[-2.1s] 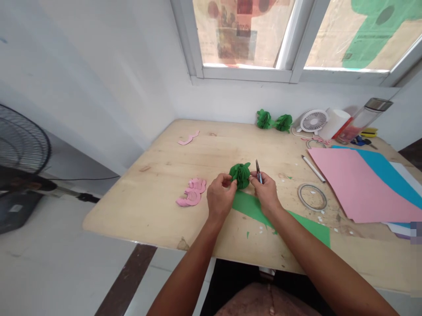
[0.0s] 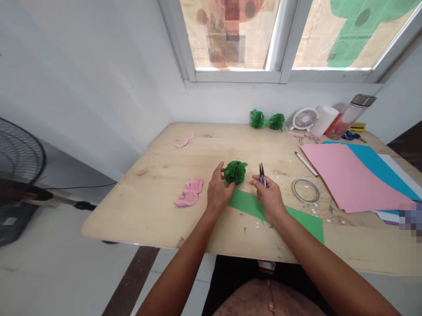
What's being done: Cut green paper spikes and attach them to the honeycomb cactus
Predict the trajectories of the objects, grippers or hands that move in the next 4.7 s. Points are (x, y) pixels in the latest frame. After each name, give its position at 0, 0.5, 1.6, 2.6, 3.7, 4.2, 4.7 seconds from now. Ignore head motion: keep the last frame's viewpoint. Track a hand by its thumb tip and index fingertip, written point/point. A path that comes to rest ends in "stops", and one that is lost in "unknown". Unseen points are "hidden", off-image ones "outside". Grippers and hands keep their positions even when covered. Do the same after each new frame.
small dark thread snips: (262, 176) (316, 211) (320, 227) (302, 222) (297, 213) (297, 210) (296, 207)
long green paper strip: (284, 215) (268, 211) (258, 206) (263, 209) (268, 218) (271, 222) (270, 225)
left hand: (232, 184)/(223, 163) (248, 207)/(252, 199) (270, 197)/(273, 191) (268, 198)/(266, 190) (287, 203)/(272, 210) (291, 208)/(275, 214) (289, 210)/(281, 219)
right hand: (251, 180)/(252, 177) (306, 210)/(300, 205) (325, 220)/(304, 219) (302, 214)/(293, 228) (301, 215)/(304, 240) (303, 215)/(303, 236) (302, 214)/(300, 231)

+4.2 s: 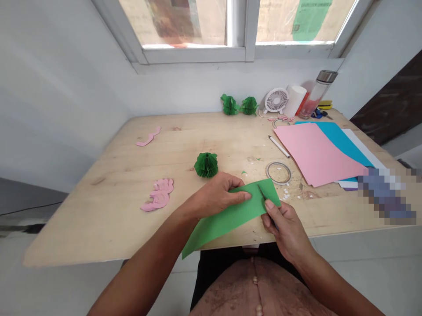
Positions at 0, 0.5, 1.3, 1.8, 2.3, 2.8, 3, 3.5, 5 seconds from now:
small dark thread snips: (263, 196) (262, 193) (272, 199) (268, 189) (264, 195) (271, 195) (257, 199) (246, 197) (247, 191)
long green paper strip: (231, 215) (230, 219) (252, 168) (274, 155) stops
small green paper piece: hidden hidden (280, 201) (281, 191) (274, 195) (243, 180) (238, 182) (242, 186) (242, 187)
left hand: (253, 197)/(238, 205) (253, 198)/(246, 209) (250, 131)/(252, 133) (268, 166)/(269, 165) (274, 190)/(270, 187) (237, 180)/(230, 180) (235, 188)/(227, 188) (241, 193)/(236, 193) (244, 193)/(238, 194)
right hand: (267, 200)/(269, 220) (266, 200)/(267, 216) (275, 204)/(267, 214) (270, 193)/(263, 201) (260, 196)/(258, 209) (273, 200)/(266, 206) (259, 204)/(252, 209) (247, 203)/(243, 210) (247, 195)/(248, 208)

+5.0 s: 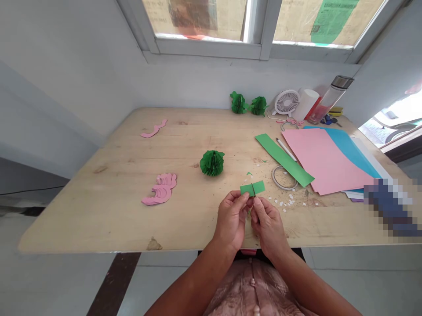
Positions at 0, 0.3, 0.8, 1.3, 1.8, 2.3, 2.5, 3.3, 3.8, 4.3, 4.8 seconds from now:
small dark thread snips: (255, 194) (255, 199) (255, 201) (257, 202) (256, 203) stops
left hand: (252, 196)/(245, 196) (246, 194)/(240, 194) (248, 197)/(240, 191) (252, 198)/(242, 187) (249, 198)/(240, 186) (245, 198)/(236, 185) (244, 196)/(235, 184) (249, 196)/(240, 180) (253, 198)/(243, 181) (249, 198)/(238, 181) (252, 200)/(242, 181)
right hand: (255, 199)/(254, 211) (254, 198)/(251, 208) (256, 206)/(248, 210) (257, 206)/(250, 213) (258, 208)/(251, 215) (257, 209)/(249, 217) stops

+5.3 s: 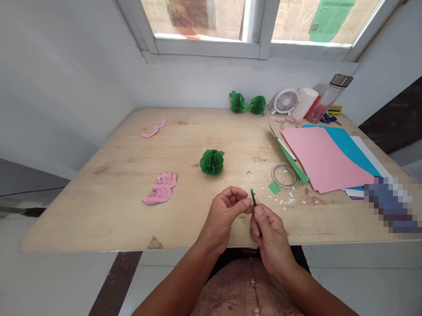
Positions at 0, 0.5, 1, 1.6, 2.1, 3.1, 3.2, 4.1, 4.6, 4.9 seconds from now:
small dark thread snips: (255, 205) (255, 196) (269, 194) (276, 192) (274, 194) (262, 193) (259, 194) (261, 193) (257, 204) (257, 204)
small green paper piece: (254, 211) (261, 226) (269, 241) (267, 238) (262, 228) (249, 204) (248, 206) (244, 189) stops
left hand: (252, 201)/(245, 197) (244, 193)/(238, 188) (247, 204)/(245, 204) (269, 246)/(271, 244) (266, 232)/(270, 235) (251, 203)/(247, 195) (251, 202)/(248, 203) (246, 194)/(240, 194) stops
right hand: (256, 207)/(249, 218) (254, 203)/(250, 202) (271, 193)/(261, 194) (277, 188)/(267, 191) (276, 189)/(265, 192) (252, 200)/(255, 202) (250, 202)/(253, 202) (255, 196)/(252, 198) (259, 199)/(247, 206) (260, 199)/(248, 209)

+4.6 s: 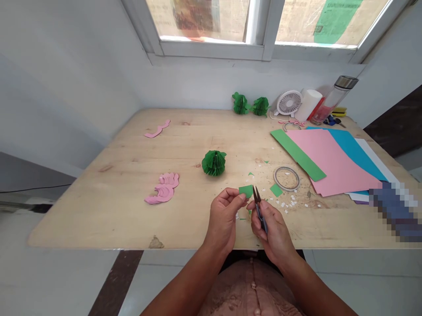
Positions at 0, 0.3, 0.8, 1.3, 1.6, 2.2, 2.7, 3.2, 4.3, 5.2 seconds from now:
small green paper piece: (246, 191) (247, 190) (249, 191) (249, 192) (249, 192) (246, 192) (242, 191) (244, 192) (245, 196) (247, 207)
left hand: (247, 195)/(241, 196) (248, 196)/(242, 198) (251, 196)/(245, 197) (250, 195)/(245, 197) (251, 196)/(244, 197) (247, 196)/(240, 195) (242, 192)/(236, 192) (243, 195)/(237, 184) (245, 196)/(239, 182) (247, 206)/(245, 189)
right hand: (261, 201)/(248, 208) (261, 202)/(249, 211) (261, 201)/(252, 214) (261, 202)/(251, 214) (261, 201)/(251, 212) (259, 202)/(249, 212) (259, 206)/(249, 213) (256, 207)/(247, 216) (256, 207)/(249, 217) (249, 204)/(253, 211)

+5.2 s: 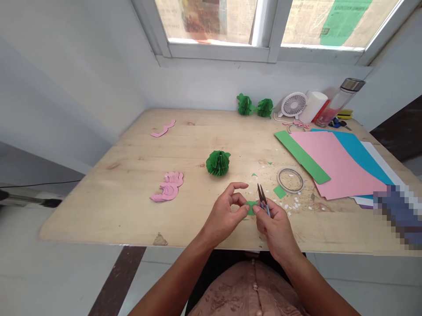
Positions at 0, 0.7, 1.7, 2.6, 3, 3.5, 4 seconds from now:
small dark thread snips: (263, 200) (260, 202) (253, 214) (255, 213) (255, 214) (253, 212) (264, 206)
small green paper piece: (251, 207) (242, 195) (242, 194) (247, 197) (246, 197) (243, 196) (244, 200)
left hand: (250, 206)/(249, 189) (243, 201)/(238, 201) (243, 200)/(239, 201) (250, 203)/(245, 204) (246, 203)/(241, 204) (243, 200)/(238, 201) (245, 202)/(239, 201)
right hand: (253, 205)/(257, 211) (257, 203)/(252, 210) (254, 209)/(244, 218) (257, 209)/(255, 229) (256, 211)/(248, 222) (254, 213)/(245, 222) (265, 203)/(255, 209)

